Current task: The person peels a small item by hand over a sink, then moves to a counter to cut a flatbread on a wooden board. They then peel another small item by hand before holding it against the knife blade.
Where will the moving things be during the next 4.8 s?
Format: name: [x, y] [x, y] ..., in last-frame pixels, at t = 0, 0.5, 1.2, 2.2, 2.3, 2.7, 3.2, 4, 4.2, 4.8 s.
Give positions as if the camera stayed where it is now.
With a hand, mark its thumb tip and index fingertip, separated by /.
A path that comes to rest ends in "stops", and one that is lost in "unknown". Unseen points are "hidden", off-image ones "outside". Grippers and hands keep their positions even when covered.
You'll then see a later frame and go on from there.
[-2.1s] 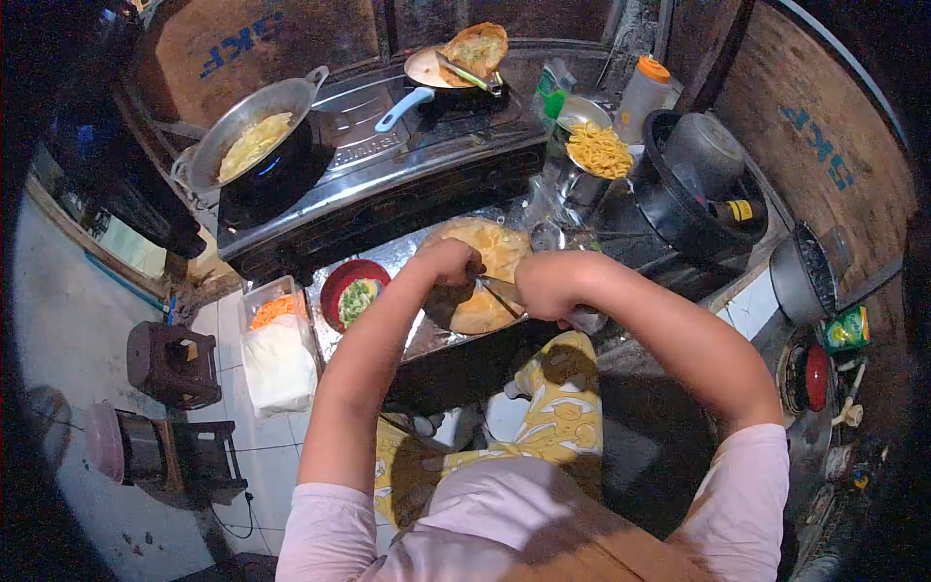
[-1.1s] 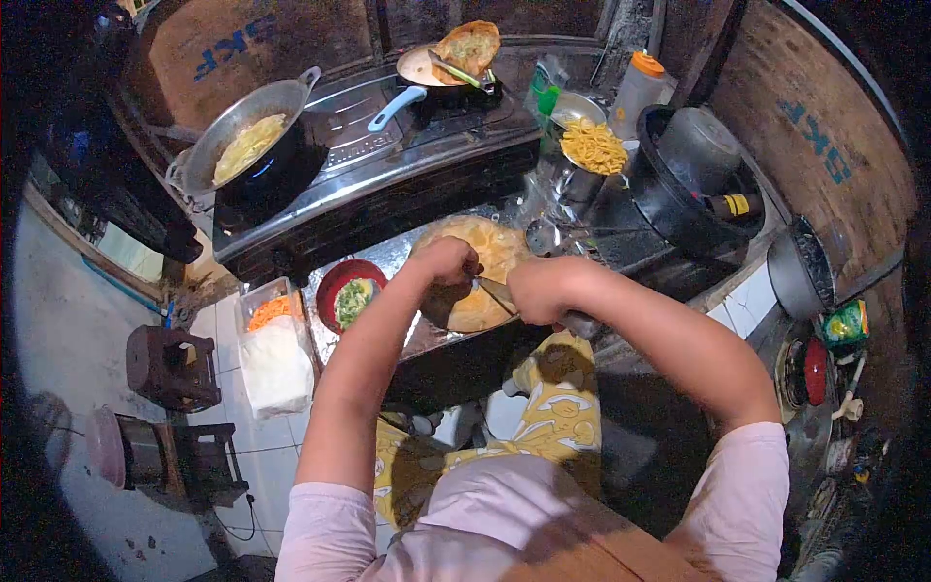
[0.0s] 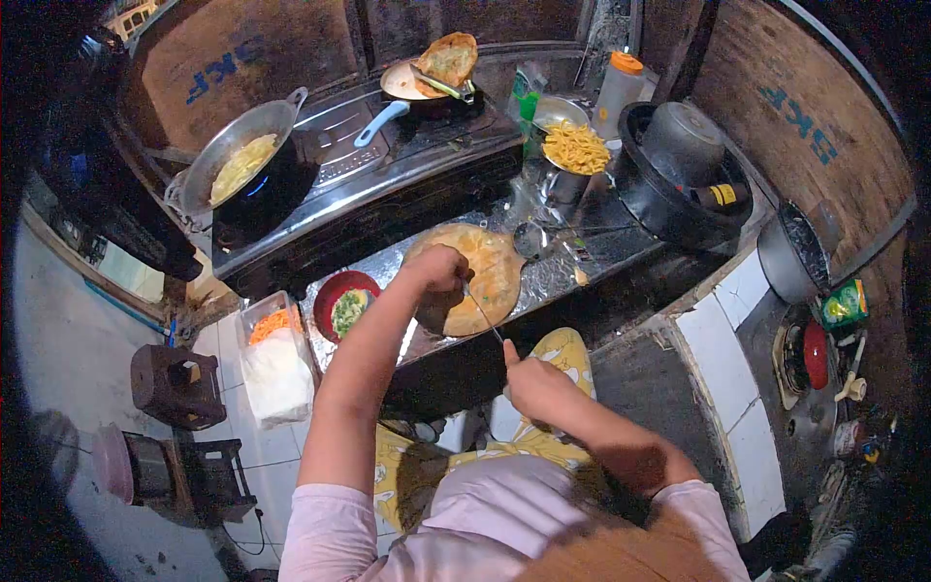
large kitchen knife: [490, 324] [505, 329] [478, 250] [463, 243] [463, 243] [463, 243] [463, 243] [463, 243] [463, 243] [470, 249]
left hand: [457, 282]/[460, 276] [462, 275]/[455, 269] [438, 266]/[438, 264] [448, 281]/[447, 278] [449, 281]/[448, 280] [447, 277]/[445, 274] [455, 280]/[446, 274] [451, 279]/[445, 273] [448, 278]/[443, 275] [437, 305]/[432, 301]
right hand: [523, 385]/[519, 342] [544, 378]/[533, 341] [501, 282]/[504, 265] [455, 287]/[457, 271] [455, 288]/[457, 274] [459, 281]/[460, 272] [462, 270]/[463, 259] [464, 279]/[464, 259] [469, 276]/[467, 260] [500, 282]/[505, 262]

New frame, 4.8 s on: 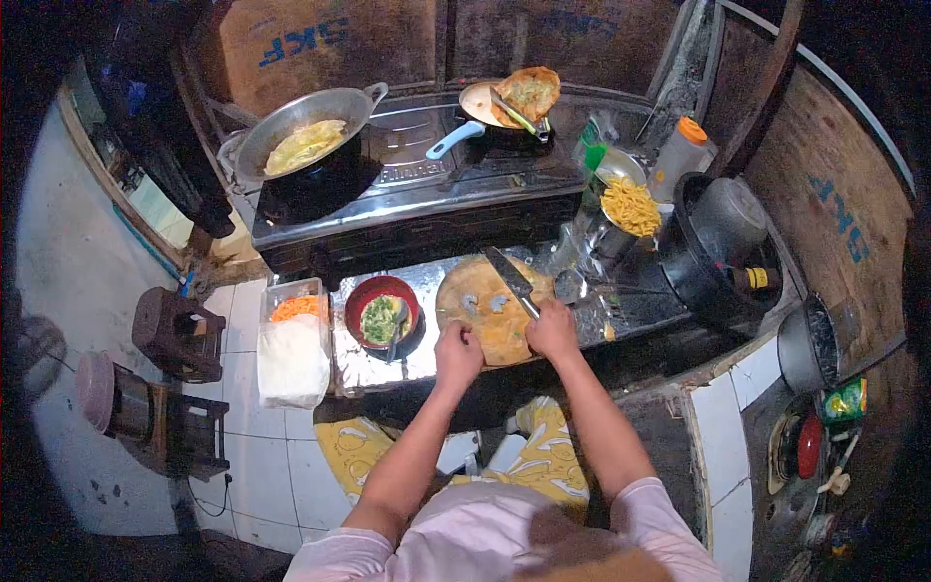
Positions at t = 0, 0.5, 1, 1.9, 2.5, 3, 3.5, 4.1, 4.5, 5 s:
large kitchen knife: [518, 285] [541, 308] [531, 323] [497, 327] [488, 331] [490, 331] [487, 332] [499, 331] stops
small grey shrimp piece: [470, 303] [476, 318] [485, 339] [465, 333] [466, 335] [468, 340] [473, 352] [476, 342] stops
left hand: [473, 331]/[469, 327] [473, 301]/[467, 294] [479, 342]/[477, 325] [458, 336]/[460, 323] [458, 339]/[466, 312] [465, 344]/[466, 328] [469, 353]/[472, 338] [468, 341]/[483, 323] [477, 342]/[485, 332] [465, 338]/[482, 327]
right hand: [537, 322]/[545, 304] [557, 367]/[562, 354] [545, 394]/[540, 390] [513, 408]/[514, 396] [507, 414]/[513, 397] [510, 415]/[517, 398] stops

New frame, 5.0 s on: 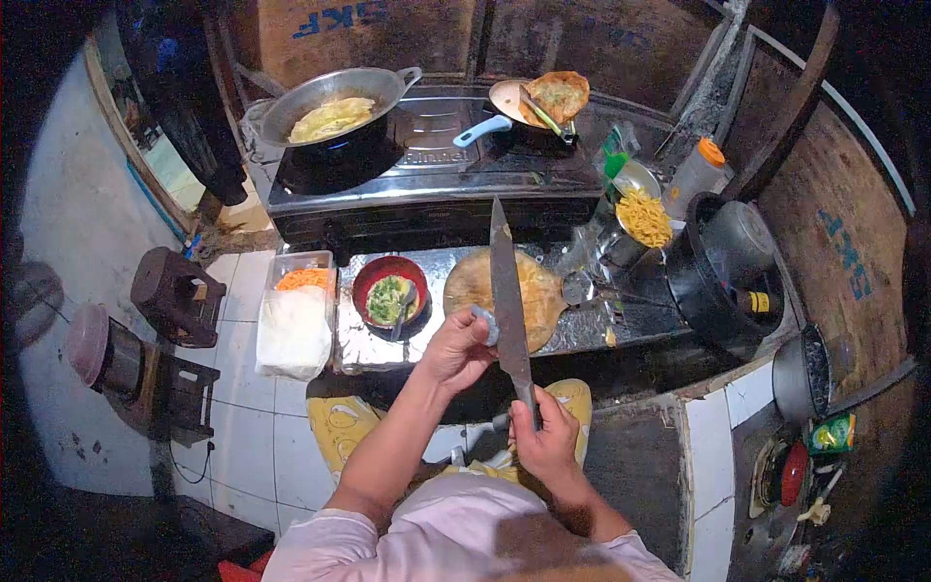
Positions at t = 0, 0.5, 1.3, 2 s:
left hand: [478, 320]/[495, 312] [496, 321]/[497, 327] [493, 319]/[495, 334] [499, 329]/[496, 340]

